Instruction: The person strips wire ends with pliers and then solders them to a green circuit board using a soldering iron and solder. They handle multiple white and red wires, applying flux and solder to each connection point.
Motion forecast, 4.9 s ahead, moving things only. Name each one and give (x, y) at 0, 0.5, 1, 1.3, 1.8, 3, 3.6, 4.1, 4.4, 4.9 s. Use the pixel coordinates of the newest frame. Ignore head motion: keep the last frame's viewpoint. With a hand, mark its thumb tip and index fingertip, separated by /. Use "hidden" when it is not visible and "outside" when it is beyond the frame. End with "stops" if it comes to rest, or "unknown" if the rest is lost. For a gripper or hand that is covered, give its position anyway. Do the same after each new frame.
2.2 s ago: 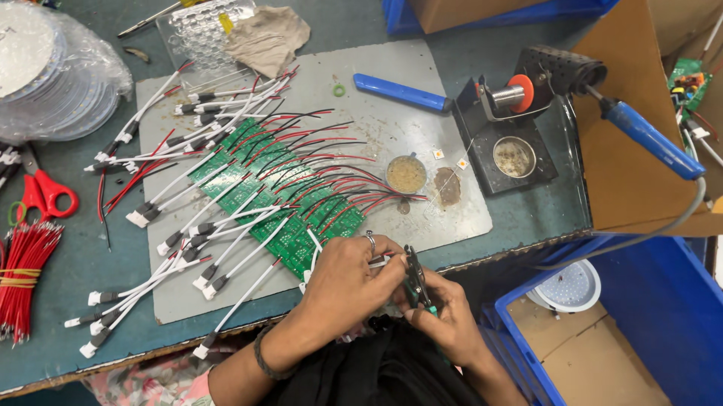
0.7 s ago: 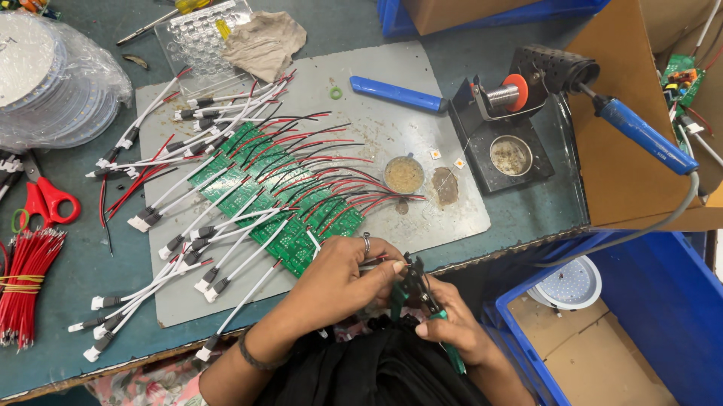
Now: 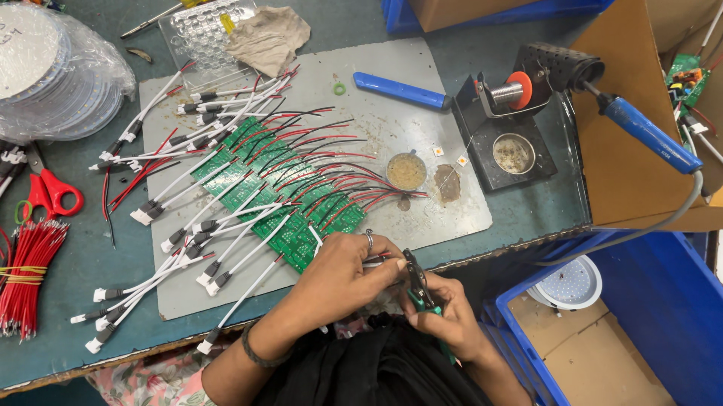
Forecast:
green-handled wire stripper: (420, 291) (421, 292) (423, 294) (522, 279) (459, 279) (528, 279) (428, 302) (419, 300) stops
white cable with connector: (373, 263) (373, 266) (374, 266) (326, 254) (346, 271) (389, 262) (367, 275) (367, 285) stops
left hand: (397, 265)/(396, 263) (399, 266)/(400, 268) (400, 269)/(402, 268) (370, 250)/(374, 252) (376, 266)/(375, 263) (381, 256)/(388, 250) (386, 267)/(386, 263) (387, 276)/(390, 276) stops
right hand: (417, 323)/(399, 286) (426, 332)/(394, 283) (425, 330)/(419, 318) (502, 279)/(513, 236) (466, 303)/(439, 237) (512, 310)/(527, 246) (436, 341)/(410, 286) (423, 343)/(399, 281) (418, 340)/(398, 283) (415, 336)/(396, 288)

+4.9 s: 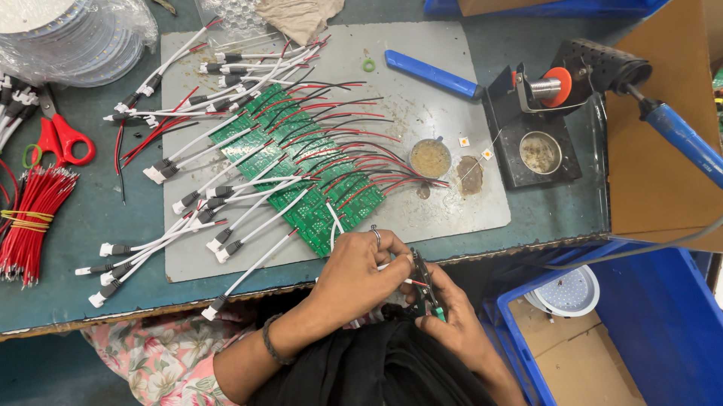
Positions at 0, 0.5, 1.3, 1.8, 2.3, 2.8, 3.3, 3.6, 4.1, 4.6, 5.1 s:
green-handled wire stripper: (424, 288) (425, 288) (424, 288) (446, 278) (487, 248) (481, 209) (426, 62) (385, 65) (371, 78) stops
white cable with connector: (383, 267) (384, 268) (387, 267) (375, 246) (224, 236) (133, 234) outside outside (228, 305) (249, 316) (253, 312)
left hand: (405, 261)/(406, 261) (406, 261)/(407, 264) (411, 261)/(411, 263) (396, 241)/(397, 246) (225, 244)/(243, 229) (140, 234)/(138, 233) (44, 217)/(47, 195) (55, 262)/(62, 235) (245, 298)/(249, 288) (268, 311)/(269, 299) (272, 306)/(272, 294)
right hand: (422, 323)/(407, 274) (425, 323)/(408, 274) (428, 324)/(407, 276) (451, 320)/(427, 256) (476, 290)/(471, 227) (471, 243)/(467, 174) (414, 85)/(411, 39) (381, 90)/(382, 38) (397, 249)/(393, 213) (405, 305)/(388, 289) (409, 330)/(399, 313)

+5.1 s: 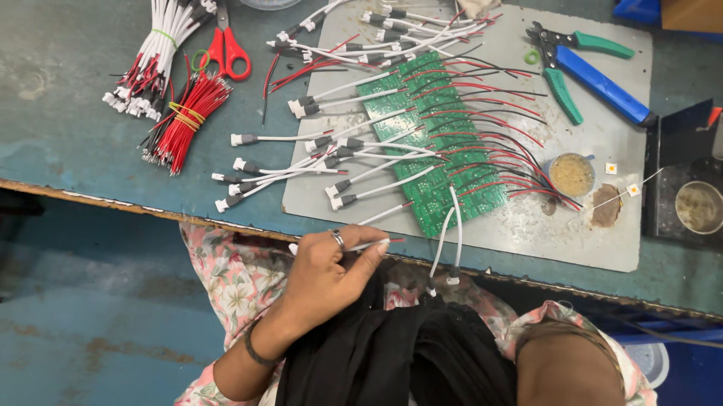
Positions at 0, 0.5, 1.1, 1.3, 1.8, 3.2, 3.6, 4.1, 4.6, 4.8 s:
white cable with connector: (361, 246) (391, 258) (411, 253) (405, 254) (357, 240) (371, 255) (367, 251) (356, 251) (401, 209) (426, 197)
green circuit board panel with wires: (433, 143) (433, 143) (433, 143) (433, 143) (433, 143) (423, 146) (423, 145) (426, 144) (418, 123) (418, 123)
left hand: (382, 246)/(381, 236) (410, 262)/(411, 249) (432, 253)/(432, 244) (424, 254)/(425, 248) (376, 238)/(377, 231) (394, 253)/(399, 262) (386, 247)/(391, 254) (377, 250)/(379, 250) (413, 209)/(415, 199) (444, 200)/(440, 191)
right hand: (509, 313)/(499, 295) (500, 277)/(509, 268) (455, 274)/(462, 247) (451, 280)/(456, 254) (473, 257)/(490, 228) (460, 228)/(489, 187) (462, 227)/(482, 194) (465, 225)/(482, 196) (531, 219)/(590, 197) (544, 209)/(655, 185)

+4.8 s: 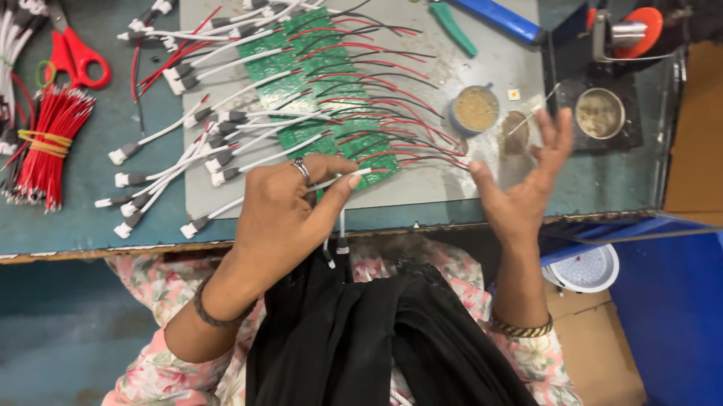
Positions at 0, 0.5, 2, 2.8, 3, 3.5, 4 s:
white cable with connector: (331, 182) (374, 176) (391, 188) (394, 187) (395, 188) (373, 191) (345, 192)
small round flux tin: (474, 109) (474, 109) (430, 188) (423, 193) (426, 193) (432, 191) (507, 142)
left hand: (350, 181)/(346, 171) (383, 179)/(381, 170) (395, 200)/(390, 191) (399, 202)/(389, 193) (395, 199)/(386, 193) (384, 194)/(378, 189) (357, 195)/(353, 186)
right hand: (469, 165)/(564, 120) (453, 145)/(539, 77) (413, 212)/(514, 172) (401, 214)/(499, 176) (409, 215)/(506, 175) (419, 217)/(522, 152) (482, 165)/(604, 103)

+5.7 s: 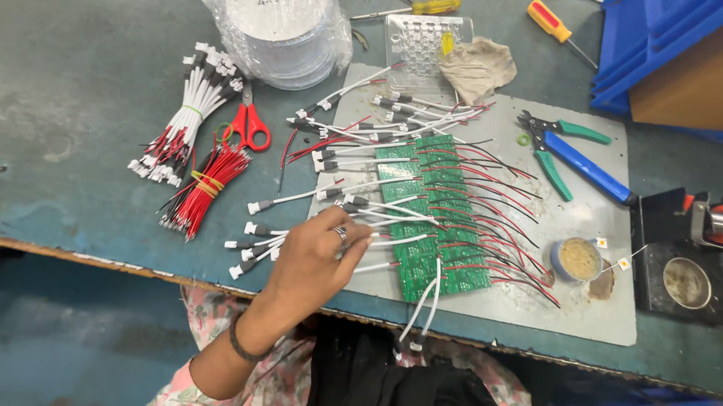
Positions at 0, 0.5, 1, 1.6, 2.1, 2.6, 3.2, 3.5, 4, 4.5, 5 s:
white cable with connector: (369, 235) (362, 231) (381, 218) (389, 217) (347, 216) (246, 204) (355, 251) (375, 266) (368, 275) (363, 284) (390, 295)
blue-handled soldering iron: hidden hidden (674, 298) (673, 308) (676, 312) (632, 295) (552, 267) (537, 257) (540, 266) (559, 272) (551, 266)
loose bunch of white connector cables: (267, 246) (267, 246) (267, 246) (285, 226) (262, 235) (279, 220) stops
left hand: (366, 242)/(368, 231) (363, 232)/(359, 229) (388, 225)/(382, 215) (383, 225)/(387, 205) (361, 218)/(366, 206) (257, 200)/(254, 189) (362, 248)/(362, 236) (375, 265)/(380, 258) (375, 267)/(379, 262) (373, 282)/(378, 272) (401, 322)/(399, 289)

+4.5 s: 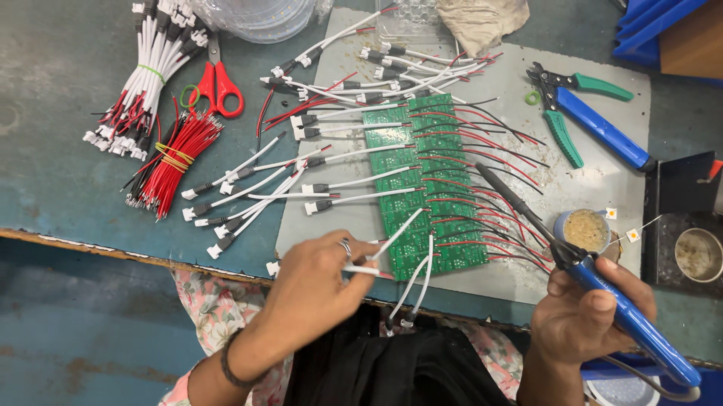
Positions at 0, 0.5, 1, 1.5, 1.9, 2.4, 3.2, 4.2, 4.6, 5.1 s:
white cable with connector: (359, 270) (388, 282) (367, 213) (367, 209) (371, 218) (368, 222) (371, 232) (370, 216) (363, 218) (370, 211)
blue-handled soldering iron: (587, 275) (584, 269) (597, 264) (585, 264) (559, 255) (461, 214) (442, 208) (528, 245) (596, 261) (600, 263)
left hand: (370, 267)/(376, 256) (400, 312)/(399, 275) (372, 218)/(372, 210) (365, 218)/(367, 208) (369, 224)/(366, 215) (369, 228)/(365, 218) (368, 239)/(367, 225) (363, 220)/(367, 213) (365, 223)/(363, 214) (368, 220)/(371, 208)
right hand: (604, 298)/(609, 271) (603, 291)/(608, 267) (622, 285)/(625, 269) (607, 281)/(623, 268) (573, 284)/(587, 255) (433, 246)/(455, 221) (415, 247)/(434, 212) (542, 277)/(551, 236) (618, 256)/(604, 239) (700, 249)/(697, 236)

